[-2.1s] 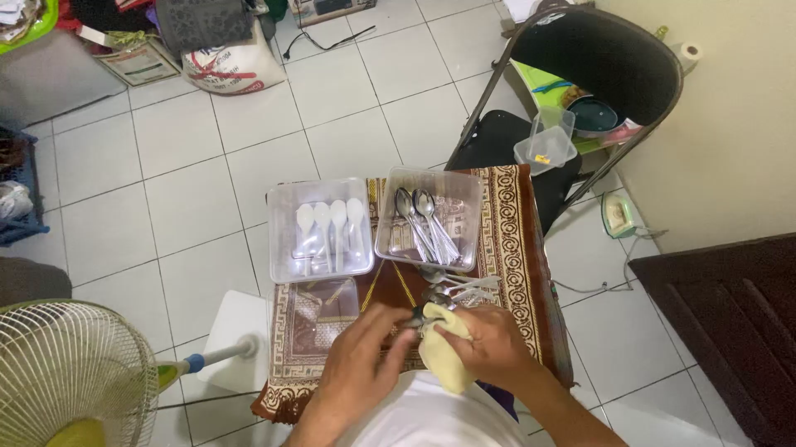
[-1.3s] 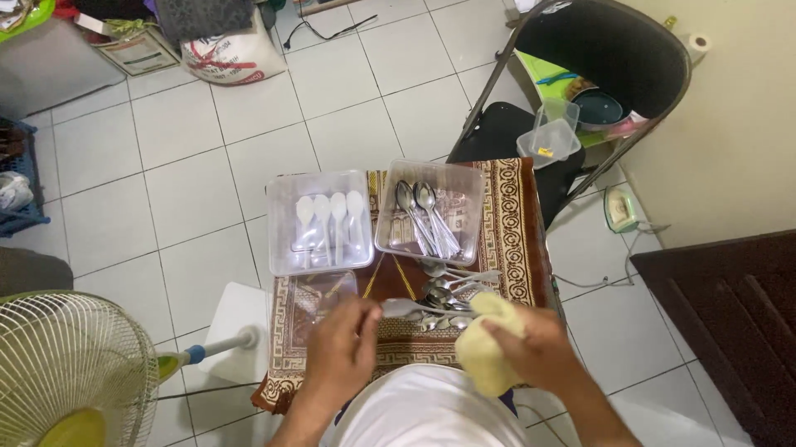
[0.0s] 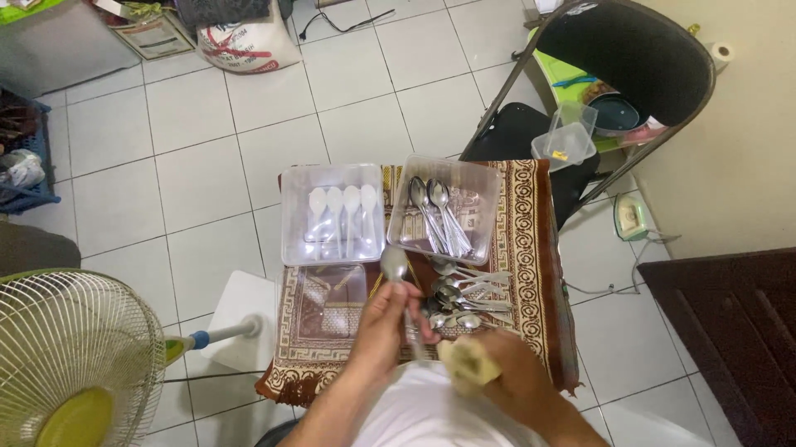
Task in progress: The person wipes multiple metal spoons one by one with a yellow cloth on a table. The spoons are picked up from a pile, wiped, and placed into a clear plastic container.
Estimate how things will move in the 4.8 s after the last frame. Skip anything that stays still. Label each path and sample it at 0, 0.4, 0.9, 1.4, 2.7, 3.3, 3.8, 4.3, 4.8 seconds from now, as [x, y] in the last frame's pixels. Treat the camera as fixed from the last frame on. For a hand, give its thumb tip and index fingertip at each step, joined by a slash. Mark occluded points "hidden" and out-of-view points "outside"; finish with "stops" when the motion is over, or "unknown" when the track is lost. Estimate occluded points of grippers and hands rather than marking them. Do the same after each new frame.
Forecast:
yellow cloth: [468, 364] [447, 320] [447, 332] [525, 324] [519, 369] [513, 371] [506, 372] [501, 350] [452, 319]
metal spoon: [405, 298] [413, 318] [423, 348] [436, 382] [430, 210] [434, 206] hidden hidden hidden
metal spoon: hidden hidden hidden hidden hidden hidden [454, 268] [406, 278] [422, 295]
left hand: [398, 287]/[418, 298] [437, 342]/[444, 346] [429, 354]/[448, 345] [449, 364]/[450, 369] [430, 213]/[422, 219] [437, 202]/[435, 198] [429, 258]/[413, 263] [391, 290]/[392, 278] [420, 311]/[427, 303]
right hand: [454, 379]/[461, 369] [433, 304]/[443, 262] [444, 315]/[441, 286] [531, 309]/[527, 289] [533, 352]/[534, 340] [524, 354]/[534, 343] [519, 354]/[520, 346] [512, 338]/[513, 325] [462, 305]/[459, 291]

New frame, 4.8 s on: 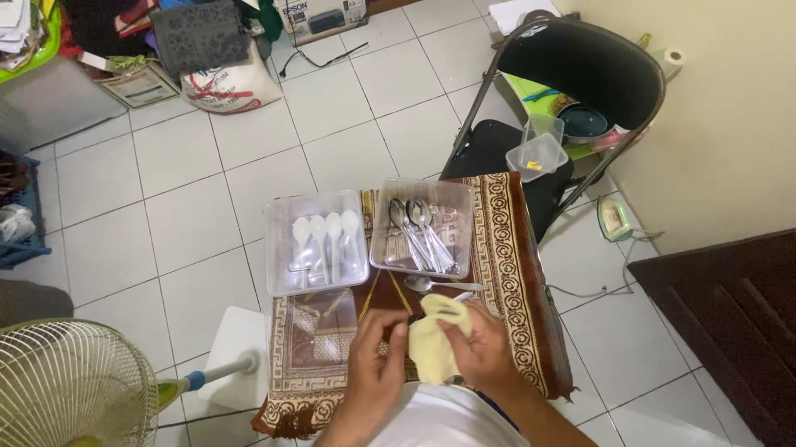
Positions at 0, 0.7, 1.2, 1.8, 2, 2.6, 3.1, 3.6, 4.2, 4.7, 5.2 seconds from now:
yellow cloth: [435, 338] [525, 277] [440, 322] [452, 287] [451, 285] [443, 351] [456, 399] [494, 317] [464, 330] [486, 308] [490, 310]
metal spoon: [408, 316] [433, 340] [433, 336] [432, 331] [429, 333] [421, 342] [413, 350] [448, 345] [431, 346] [427, 299] [455, 348]
left hand: [402, 332]/[410, 324] [416, 388]/[418, 402] [423, 377]/[429, 384] [423, 356]/[422, 372] [438, 345]/[434, 365] [390, 329]/[396, 333] [396, 329]/[372, 341] [418, 369]/[412, 384] [427, 362]/[429, 374] [406, 345]/[420, 350] [430, 369]/[429, 388]
right hand: [444, 323]/[440, 310] [545, 259]/[547, 268] [448, 303]/[445, 296] [467, 267]/[458, 267] [467, 267]/[450, 273] [442, 332]/[435, 324] [449, 379]/[450, 378] [504, 304]/[500, 297] [471, 315]/[470, 326] [496, 297]/[513, 278] [492, 291]/[484, 293]

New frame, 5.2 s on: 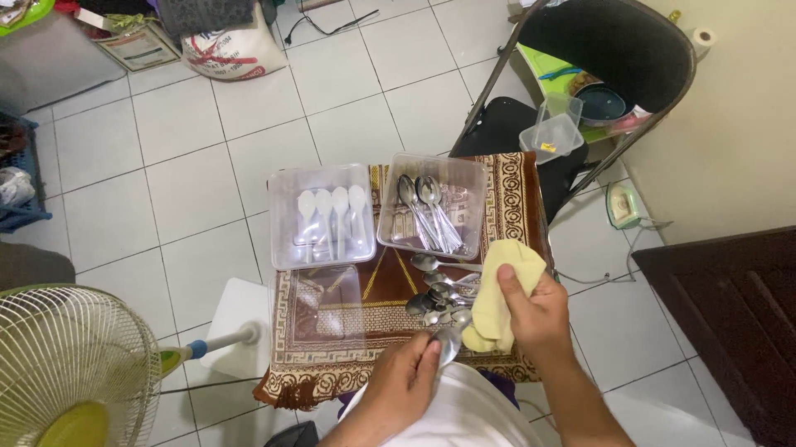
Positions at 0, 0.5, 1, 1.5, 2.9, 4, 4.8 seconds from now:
yellow cloth: [501, 292] [467, 317] [511, 296] [449, 312] [458, 303] [439, 319] [449, 324]
metal spoon: [463, 329] [429, 300] [378, 276] hidden [439, 315] [451, 298] [455, 301]
left hand: [436, 350]/[435, 368] [389, 287]/[397, 290] [367, 271]/[379, 271] [434, 326]/[437, 331] [426, 342]/[427, 356] [423, 357]/[444, 332] [428, 357]/[436, 349]
right hand: [505, 273]/[495, 275] [485, 301]/[479, 294] [512, 293]/[523, 272] [447, 307]/[446, 295] [467, 281]/[459, 288] [449, 303]/[443, 304] [461, 302]/[452, 296]

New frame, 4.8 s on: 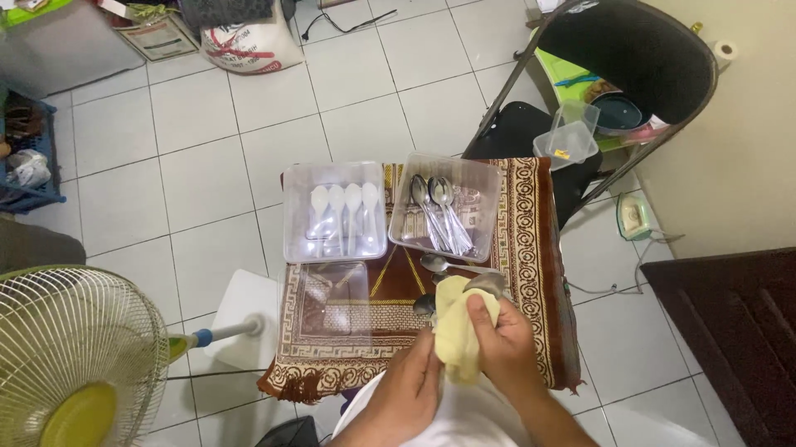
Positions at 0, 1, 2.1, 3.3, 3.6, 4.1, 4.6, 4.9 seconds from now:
yellow cloth: [459, 327] [446, 354] [472, 308] [500, 372] [498, 370] [483, 343] [437, 334] [474, 299]
metal spoon: [466, 304] [439, 315] [439, 210] [442, 208] [442, 208] hidden hidden hidden
metal spoon: [455, 266] [455, 266] [455, 266] [455, 255] [447, 261] [455, 286] [466, 319] [475, 344]
left hand: [438, 359]/[446, 351] [430, 318]/[435, 314] [440, 212]/[441, 209] [412, 263]/[406, 268] [403, 260]/[401, 260] [369, 292]/[369, 287] [423, 317]/[428, 312] [471, 362]/[474, 370]
right hand: [473, 306]/[463, 299] [443, 335]/[445, 334] [478, 287]/[476, 283] [504, 352]/[507, 346] [501, 354]/[502, 348] [488, 334]/[492, 318] [437, 322]/[439, 317] [488, 286]/[477, 284]

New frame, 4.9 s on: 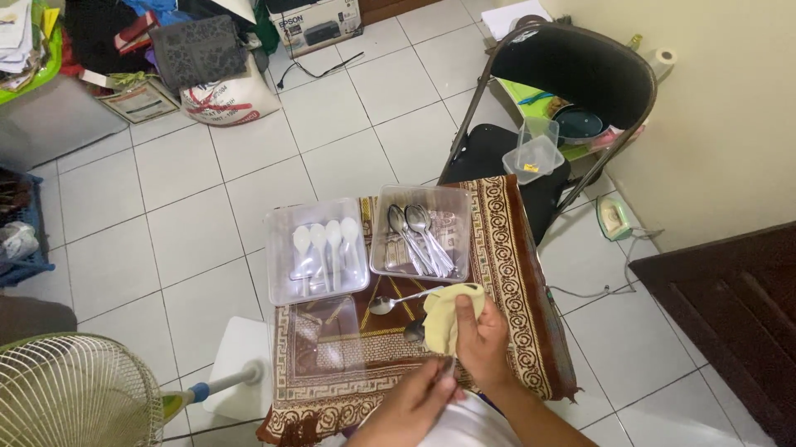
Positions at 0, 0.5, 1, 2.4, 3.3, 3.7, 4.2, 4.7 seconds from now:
yellow cloth: [449, 317] [461, 317] [459, 321] [471, 330] [432, 340] [430, 373] [446, 396] [484, 331]
metal spoon: [449, 363] [437, 351] [432, 353] [455, 347] hidden hidden [392, 350] [438, 354]
left hand: [451, 380]/[457, 388] [424, 371]/[423, 389] [421, 373]/[417, 386] [429, 368]/[427, 394] [434, 388]/[440, 404] [401, 393]/[411, 351] [355, 336]/[334, 361] [409, 383]/[416, 394]
right hand: [461, 303]/[452, 302] [465, 305]/[462, 299] [464, 310]/[460, 298] [487, 316]/[470, 317] [436, 324]/[432, 311] [429, 364]/[431, 362] [447, 386]/[445, 382] [484, 320]/[484, 307]

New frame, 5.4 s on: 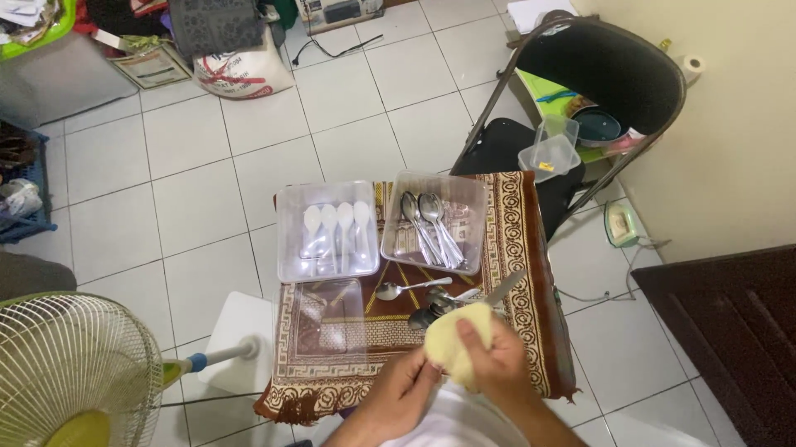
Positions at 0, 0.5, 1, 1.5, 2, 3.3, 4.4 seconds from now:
yellow cloth: [456, 341] [503, 339] [432, 355] [461, 334] [485, 319] [465, 322] [568, 325]
metal spoon: [479, 310] [436, 337] [438, 343] [440, 350] [454, 340] [440, 339] [419, 212]
left hand: [438, 368]/[441, 381] [394, 356]/[412, 352] [430, 343]/[407, 349] [435, 365]/[441, 376] [445, 361]/[443, 372] [432, 353]/[431, 366] [426, 222]/[427, 226]
right hand: [464, 329]/[458, 325] [511, 328]/[510, 323] [427, 347]/[426, 330] [464, 324]/[458, 321] [491, 301]/[486, 306] [472, 304]/[466, 293] [585, 302]/[573, 299]

